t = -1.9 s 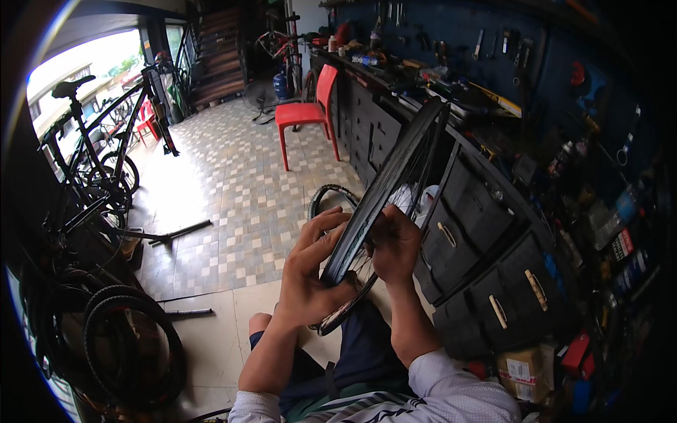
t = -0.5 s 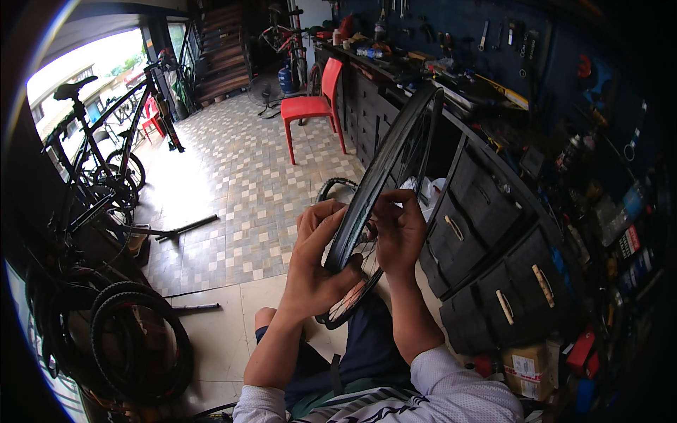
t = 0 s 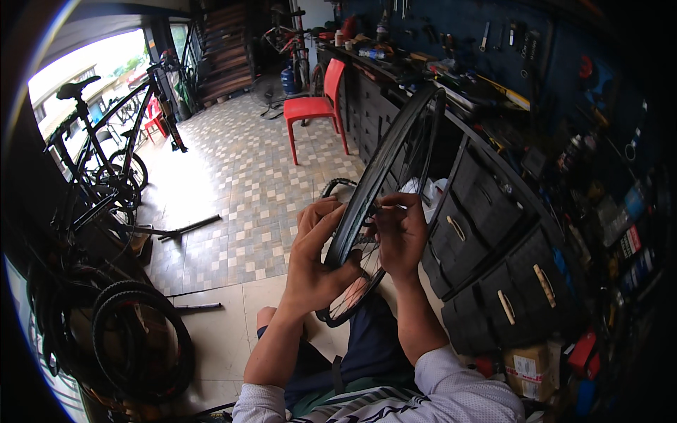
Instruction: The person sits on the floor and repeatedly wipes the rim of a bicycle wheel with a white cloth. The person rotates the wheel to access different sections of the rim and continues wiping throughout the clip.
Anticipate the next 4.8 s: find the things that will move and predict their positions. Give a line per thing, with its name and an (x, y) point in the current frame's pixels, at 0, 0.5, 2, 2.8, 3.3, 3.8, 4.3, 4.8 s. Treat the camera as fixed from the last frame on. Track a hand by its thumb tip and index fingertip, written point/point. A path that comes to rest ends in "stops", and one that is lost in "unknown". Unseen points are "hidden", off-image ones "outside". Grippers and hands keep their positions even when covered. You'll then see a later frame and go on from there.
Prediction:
black spoked bicycle wheel: (381, 206) (380, 202) (405, 195) (381, 202) (365, 199) (369, 199) (381, 203) (383, 202)
small metal spoke wrench: (376, 207) (362, 213) hidden (361, 213) (330, 211) (331, 209) (347, 212) (353, 212)
left hand: (344, 258)/(346, 203) (340, 254)/(340, 207) (396, 265)/(393, 205) (332, 263)/(336, 206) (306, 253)/(314, 205) (315, 259)/(321, 204) (324, 263)/(334, 203) (329, 260)/(333, 209)
right hand: (373, 213)/(380, 201) (352, 232)/(369, 196) (396, 235)/(403, 200) (358, 211)/(363, 213) (335, 210)/(338, 214) (335, 221)/(338, 202) (350, 210)/(351, 207) (340, 230)/(358, 205)

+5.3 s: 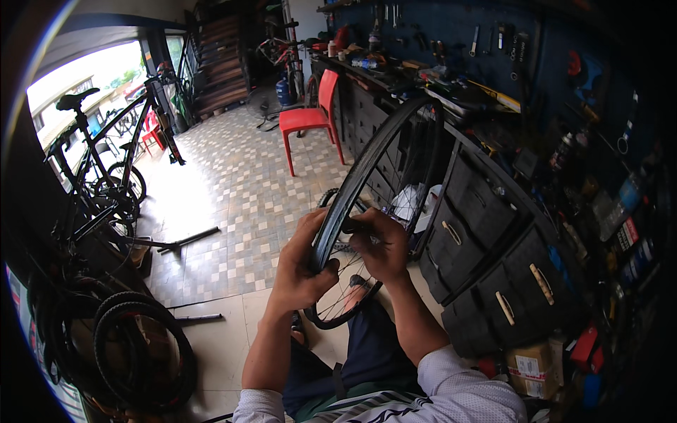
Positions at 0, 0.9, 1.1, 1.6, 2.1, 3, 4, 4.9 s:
small metal spoke wrench: (350, 224) (369, 221) (363, 222) (355, 225) (395, 166) (379, 193) (363, 204) (352, 208)
left hand: (330, 267)/(332, 214) (342, 267)/(346, 213) (341, 267)/(345, 214) (334, 270)/(341, 212) (338, 283)/(347, 221) (321, 292)/(328, 248) (339, 248)/(349, 201) (333, 249)/(342, 200)
right hand: (342, 237)/(350, 223) (365, 221)/(366, 215) (346, 237)/(361, 210) (355, 231)/(350, 224) (395, 170)/(394, 154) (384, 202)/(380, 187) (376, 219)/(370, 203) (349, 216)/(361, 192)

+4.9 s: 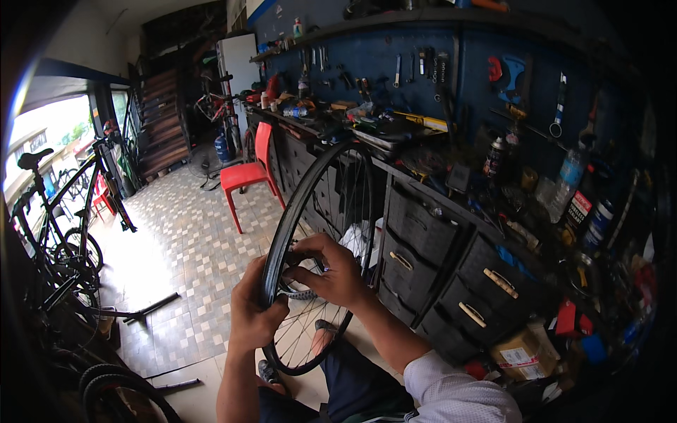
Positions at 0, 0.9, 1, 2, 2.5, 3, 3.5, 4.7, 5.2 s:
black spoked bicycle wheel: (318, 257) (323, 259) (323, 260) (312, 259) (315, 261) (318, 258) (316, 262) (330, 271) (342, 268)
small metal spoke wrench: (290, 262) (305, 251) (304, 252) (293, 246) (297, 252) (301, 257) (307, 261) hidden hidden
left hand: (281, 302)/(280, 256) (291, 307)/(288, 257) (290, 305)/(288, 256) (285, 297)/(279, 253) (290, 300)/(285, 252) (294, 304)/(287, 252) (306, 300)/(295, 257) (329, 291)/(321, 279) (330, 298)/(341, 277)
right hand: (289, 270)/(296, 246) (308, 252)/(305, 239) (306, 249)/(304, 237) (298, 244)/(296, 235) (298, 241)/(304, 235) (296, 264)/(300, 242) (307, 237)/(309, 226) (345, 277)/(328, 275) (344, 277)/(337, 269)

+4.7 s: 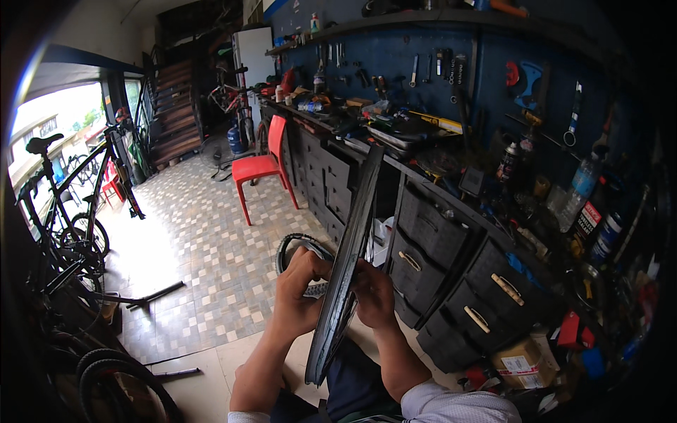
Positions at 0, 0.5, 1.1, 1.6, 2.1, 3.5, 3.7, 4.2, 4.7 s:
black spoked bicycle wheel: (345, 266) (357, 265) (349, 268) (351, 267) (366, 268) (360, 266) (362, 266) (362, 267) (354, 265)
left hand: (342, 287)/(335, 275) (343, 294)/(356, 274) (341, 308)/(346, 286) (335, 310)/(348, 292) (348, 307)/(360, 286) (356, 313)/(365, 288) (350, 302)/(363, 283) (350, 299)/(361, 278) (344, 301)/(351, 277)
right hand: (359, 274)/(342, 271) (357, 274)/(351, 265) (352, 276)/(342, 291) (350, 304)/(351, 274) (366, 276)/(349, 282) (368, 281)/(351, 277) (367, 279)/(352, 269) (365, 274)/(350, 265) (363, 268)/(355, 252)

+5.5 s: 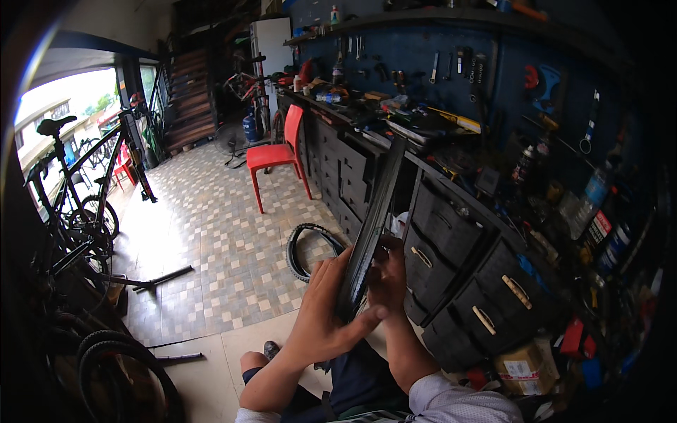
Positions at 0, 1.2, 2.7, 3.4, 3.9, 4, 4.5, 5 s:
black spoked bicycle wheel: (370, 241) (354, 248) (347, 249) stops
left hand: (371, 301)/(355, 250) (323, 298)/(324, 245) (321, 298)/(319, 243) (323, 301)/(318, 246) (319, 302)/(316, 245) (318, 301)/(315, 244) (318, 305)/(314, 253) (317, 301)/(315, 247)
right hand: (363, 266)/(371, 239) (342, 247)/(345, 236) (341, 246)/(339, 240) (334, 254)/(338, 243) (335, 250)/(333, 245) (335, 254)/(331, 247) (325, 266)/(335, 235) (336, 252)/(338, 242)

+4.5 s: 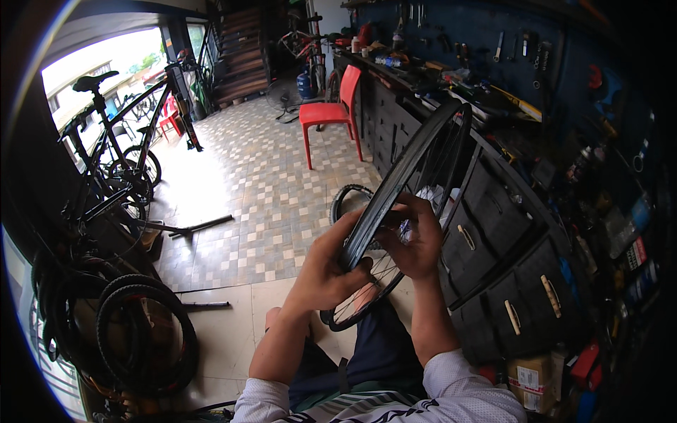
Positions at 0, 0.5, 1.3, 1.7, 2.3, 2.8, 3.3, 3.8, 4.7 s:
small metal spoke wrench: (390, 221) (392, 222) (423, 180) (395, 172) (370, 216) (377, 216) (385, 207) hidden hidden
left hand: (363, 269)/(368, 213) (363, 264)/(371, 207) (348, 280)/(358, 211) (342, 288)/(353, 230) (349, 262)/(349, 207) (358, 260)/(362, 214) (359, 266)/(364, 215) (365, 282)/(374, 227) (365, 279)/(373, 226)
right hand: (377, 228)/(393, 197) (391, 216)/(394, 205) (421, 188)/(423, 175) (400, 178)/(396, 166) (383, 217)/(372, 204) (375, 214)/(386, 202) (373, 229)/(389, 208) (393, 230)/(377, 236) (388, 238)/(383, 227)

